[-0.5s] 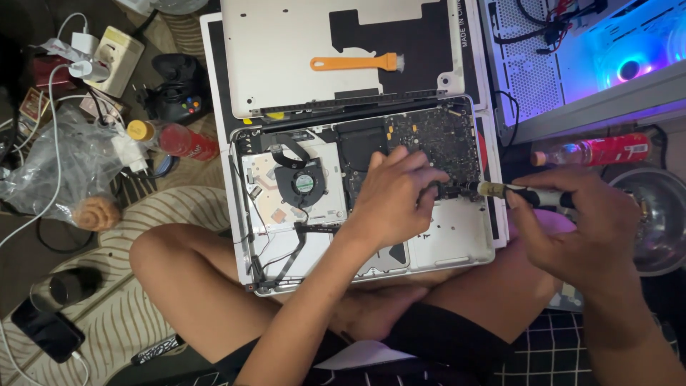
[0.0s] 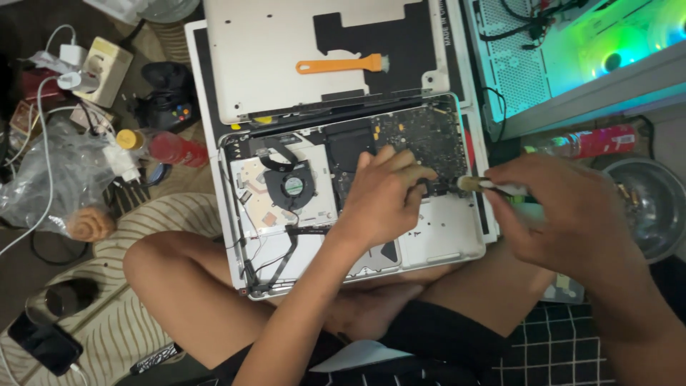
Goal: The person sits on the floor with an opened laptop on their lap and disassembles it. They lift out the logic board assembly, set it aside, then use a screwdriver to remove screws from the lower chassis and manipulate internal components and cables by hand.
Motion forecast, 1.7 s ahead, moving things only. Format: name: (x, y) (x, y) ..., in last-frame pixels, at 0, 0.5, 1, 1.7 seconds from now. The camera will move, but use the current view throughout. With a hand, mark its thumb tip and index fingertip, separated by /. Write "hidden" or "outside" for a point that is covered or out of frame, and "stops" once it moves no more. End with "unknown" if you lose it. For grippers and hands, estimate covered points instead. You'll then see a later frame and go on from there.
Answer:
black and silver screwdriver: (497, 188) (480, 184) (468, 179) (471, 173)
right hand: (496, 196)/(497, 176) (475, 182)/(477, 169) (465, 182)/(465, 160) (460, 177)/(478, 157)

